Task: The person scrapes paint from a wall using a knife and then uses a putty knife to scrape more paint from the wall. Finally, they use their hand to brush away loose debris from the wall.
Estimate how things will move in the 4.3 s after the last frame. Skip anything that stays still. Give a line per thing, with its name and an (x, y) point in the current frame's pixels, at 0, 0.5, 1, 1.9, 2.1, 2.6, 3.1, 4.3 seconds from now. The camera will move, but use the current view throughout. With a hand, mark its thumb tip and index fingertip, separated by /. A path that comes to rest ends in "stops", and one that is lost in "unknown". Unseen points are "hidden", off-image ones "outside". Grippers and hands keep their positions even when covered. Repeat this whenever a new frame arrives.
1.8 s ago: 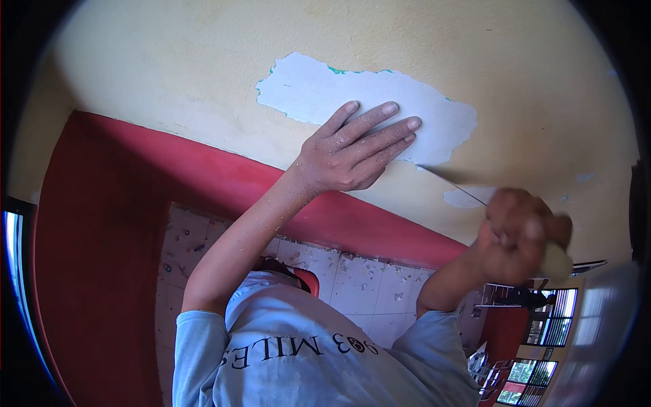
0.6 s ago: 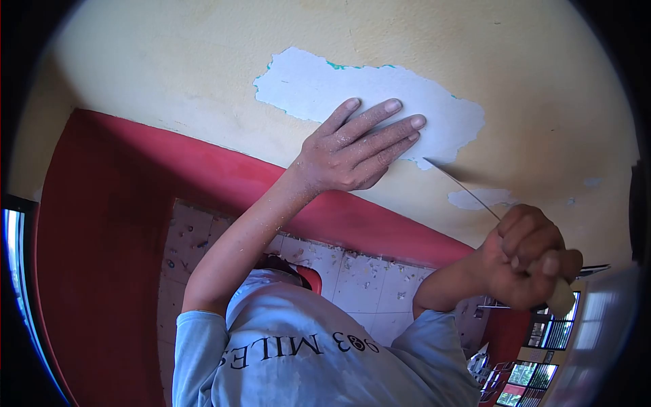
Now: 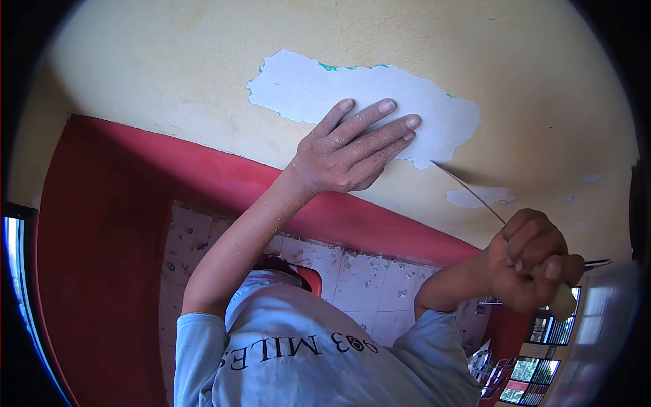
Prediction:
metal putty knife with cream handle: (497, 216) (472, 204) (499, 211) (393, 177) (399, 199) (353, 194) (456, 203) (439, 221)
left hand: (375, 148)/(404, 133) (374, 147)/(404, 133) (373, 147)/(402, 134) (375, 153)/(383, 147) (373, 158)/(378, 152) (374, 152)/(383, 142) (378, 157)/(404, 136) (356, 159)/(381, 138)
right hand: (540, 252)/(538, 260) (511, 213)/(519, 230) (551, 248)/(548, 259) (332, 178)/(353, 181) (325, 192)/(341, 192) (331, 198)/(335, 188) (366, 187)/(385, 191) (444, 247)/(457, 240)

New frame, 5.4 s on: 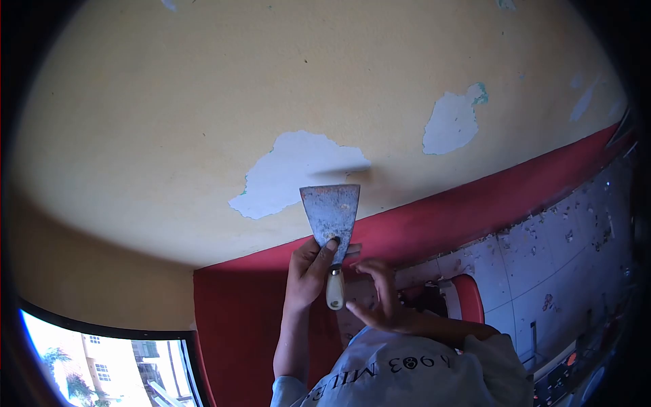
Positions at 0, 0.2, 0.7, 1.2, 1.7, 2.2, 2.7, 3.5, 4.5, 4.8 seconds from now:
metal putty knife with cream handle: (333, 226) (347, 211) (340, 183) (329, 193) (332, 190) (334, 193) (333, 195) (346, 208) (340, 184) (335, 187)
left hand: (332, 242)/(346, 237) (346, 227)/(357, 222) (340, 190)/(339, 202) (333, 199)/(335, 207) (333, 196)/(335, 204) (337, 199)/(339, 204) (336, 202)/(338, 209) (356, 219)/(348, 212) (347, 189)/(343, 197) (342, 193)/(338, 200)
right hand: (352, 296)/(363, 263) (345, 266)/(336, 252) (321, 246)/(322, 214) (318, 253)/(319, 218) (321, 249)/(322, 215) (324, 249)/(324, 215) (326, 251)/(326, 218) (340, 262)/(337, 247) (338, 243)/(317, 233) (331, 242)/(311, 234)

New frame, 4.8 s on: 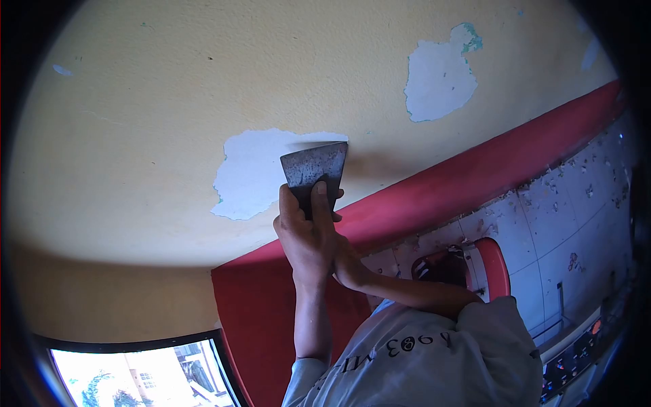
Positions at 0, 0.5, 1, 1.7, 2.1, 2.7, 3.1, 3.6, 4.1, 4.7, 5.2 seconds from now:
left hand: (320, 185)/(317, 193) (323, 182)/(322, 188) (328, 179)/(326, 186) (332, 178)/(330, 178) (328, 183)/(324, 180) (327, 179)/(323, 177) (329, 176)/(324, 172) (329, 177)/(327, 174) (324, 174)/(322, 171) (316, 181)/(315, 177) (314, 174)/(312, 168)
right hand: (324, 235)/(304, 228) (325, 232)/(309, 227) (333, 232)/(319, 222) (343, 229)/(327, 218) (346, 229)/(331, 213) (344, 227)/(328, 215) (345, 223)/(330, 218) (349, 222)/(334, 209) (346, 221)/(332, 203) (340, 231)/(326, 214) (341, 227)/(327, 206)

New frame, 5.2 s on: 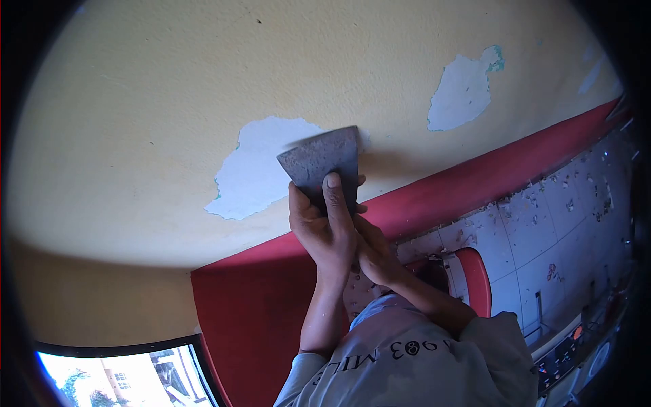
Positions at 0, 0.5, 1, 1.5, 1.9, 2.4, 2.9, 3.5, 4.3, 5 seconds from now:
metal putty knife with cream handle: (324, 167) (332, 165) (339, 175) (339, 166) (343, 171) (328, 168) (331, 162) (308, 153) (319, 192) (327, 188)
left hand: (331, 175)/(326, 169) (337, 172)/(333, 165) (346, 180)/(342, 177) (346, 175)/(341, 170) (345, 173)/(345, 171) (330, 177)/(329, 172) (330, 172)/(330, 166) (301, 170)/(307, 160) (287, 188)/(300, 178) (293, 185)/(302, 174)
right hand: (348, 232)/(331, 210) (353, 230)/(335, 213) (356, 229)/(339, 213) (359, 227)/(345, 206) (363, 233)/(351, 212) (354, 235)/(342, 216) (355, 233)/(344, 209) (346, 227)/(333, 215) (358, 247)/(353, 214) (374, 240)/(367, 204)

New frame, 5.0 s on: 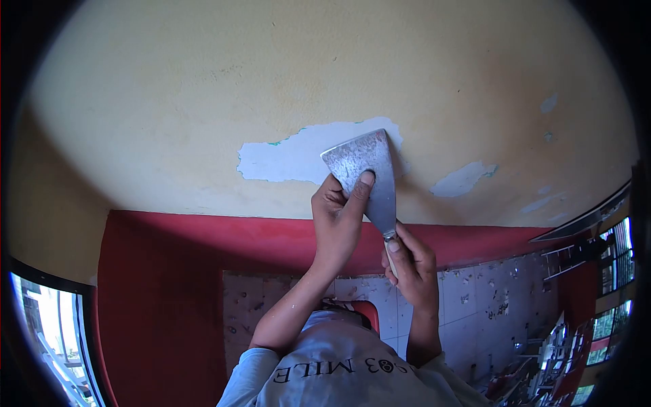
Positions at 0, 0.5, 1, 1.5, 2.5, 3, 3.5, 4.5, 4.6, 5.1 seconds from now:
metal putty knife with cream handle: (377, 190) (368, 179) (372, 186) (367, 181) (365, 174) (370, 179) (396, 186) (408, 174) (407, 176) (403, 172)
left hand: (366, 175)/(367, 171) (358, 168)/(358, 166) (362, 169)/(362, 165) (357, 167)/(357, 164) (356, 157)/(356, 158) (362, 163)/(361, 163) (381, 165)/(388, 174) (383, 151)/(401, 164) (382, 154)/(400, 166) (377, 146)/(397, 159)
right hand: (392, 241)/(387, 216) (382, 233)/(376, 207) (383, 237)/(373, 214) (377, 234)/(368, 209) (368, 228)/(360, 205) (368, 231)/(362, 208) (396, 233)/(390, 212) (410, 232)/(407, 205) (407, 236)/(405, 206) (408, 227)/(402, 200)

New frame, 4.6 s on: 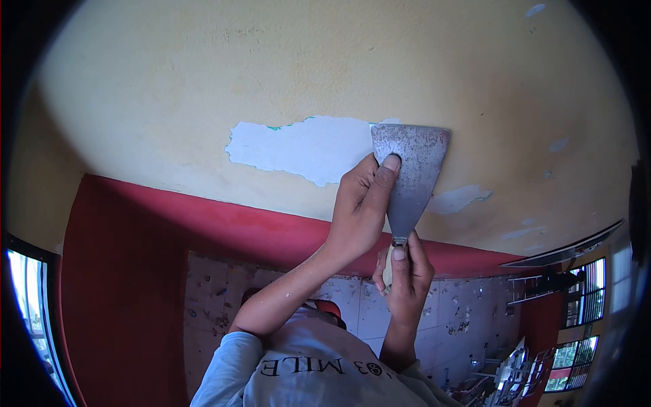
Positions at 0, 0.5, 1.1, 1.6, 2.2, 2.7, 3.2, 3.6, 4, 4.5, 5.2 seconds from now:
metal putty knife with cream handle: (409, 188) (406, 184) (402, 201) (397, 174) (399, 185) (344, 195) (327, 177) (311, 169) (307, 179) (271, 158) (285, 177)
left hand: (391, 162)/(405, 178) (387, 153)/(404, 170) (388, 176)/(398, 189) (382, 145)/(395, 157) (383, 164)/(390, 176) (316, 175)/(335, 174) (294, 158)/(320, 160) (274, 146)/(301, 155) (278, 166)/(301, 164) (248, 163)/(276, 174) (259, 174)/(289, 192)
right hand: (397, 249)/(399, 219) (399, 241)/(396, 211) (396, 258)/(402, 223) (389, 245)/(411, 201) (388, 249)/(412, 209) (347, 256)/(364, 216) (330, 247)/(351, 203) (311, 241)/(334, 197) (311, 248)/(331, 206) (279, 231)/(298, 187) (298, 243)/(311, 202)

